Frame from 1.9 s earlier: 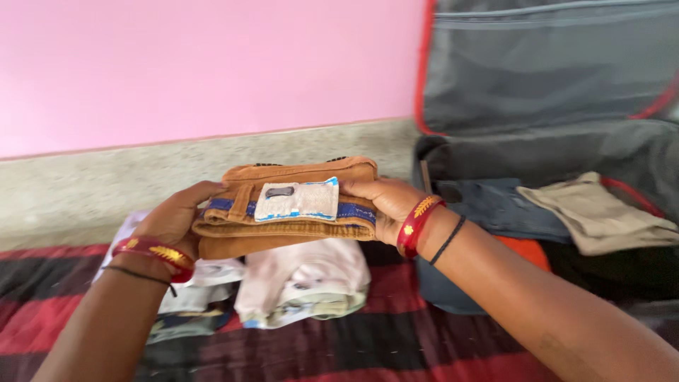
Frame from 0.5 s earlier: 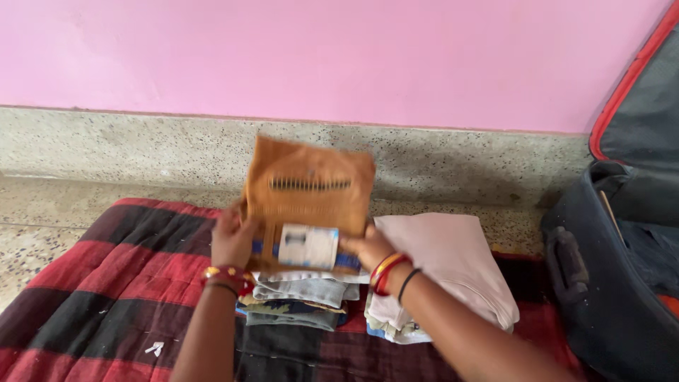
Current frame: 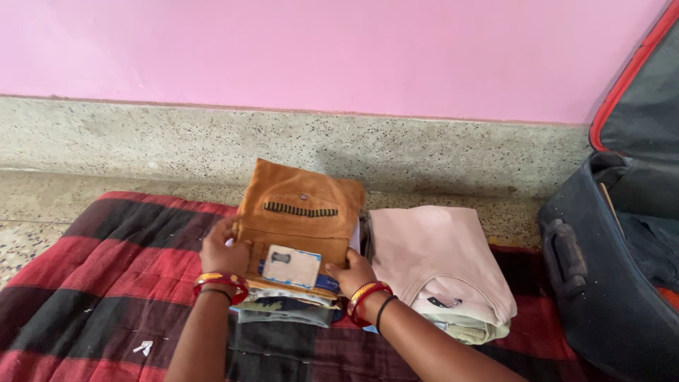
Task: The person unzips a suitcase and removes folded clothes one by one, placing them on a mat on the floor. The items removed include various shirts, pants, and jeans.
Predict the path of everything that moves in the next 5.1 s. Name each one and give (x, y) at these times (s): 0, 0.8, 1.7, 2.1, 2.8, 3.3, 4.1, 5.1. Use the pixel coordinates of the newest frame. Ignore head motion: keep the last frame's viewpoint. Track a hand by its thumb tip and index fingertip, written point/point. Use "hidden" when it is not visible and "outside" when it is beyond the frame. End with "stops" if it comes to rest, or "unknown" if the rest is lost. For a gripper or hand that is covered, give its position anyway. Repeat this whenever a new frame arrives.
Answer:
folded brown pants: (299, 225) (292, 229) (287, 211) stops
left hand: (249, 246)/(237, 222) (257, 261)/(254, 226) (351, 245)/(341, 204) (472, 215)/(456, 169) outside (661, 313)/(635, 263) (595, 279)/(599, 256) outside
right hand: (328, 265)/(332, 255) (306, 308)/(313, 235) (425, 261)/(425, 197) (525, 247)/(538, 177) outside outside outside outside

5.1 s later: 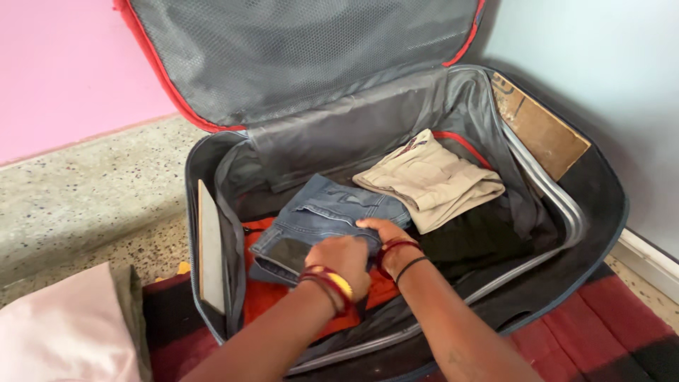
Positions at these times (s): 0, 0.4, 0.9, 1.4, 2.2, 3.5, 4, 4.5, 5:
folded blue jeans: (329, 225) (330, 239) (315, 246) (100, 322) outside outside outside outside outside
left hand: (363, 263)/(354, 258) (265, 208)/(281, 222) (239, 240)/(257, 238) outside/(20, 278) outside outside outside outside outside
right hand: (360, 217)/(357, 228) (370, 198)/(364, 203) (363, 188)/(355, 192) (160, 234)/(169, 234) outside outside outside outside outside

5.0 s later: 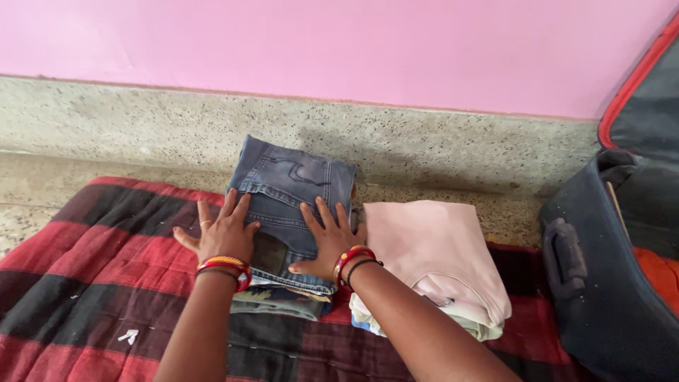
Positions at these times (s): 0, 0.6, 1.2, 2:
left hand: (255, 227)/(245, 197) (334, 224)/(325, 176) (516, 252)/(527, 197) outside
right hand: (292, 273)/(304, 206) (407, 240)/(415, 193) (599, 248)/(609, 195) outside

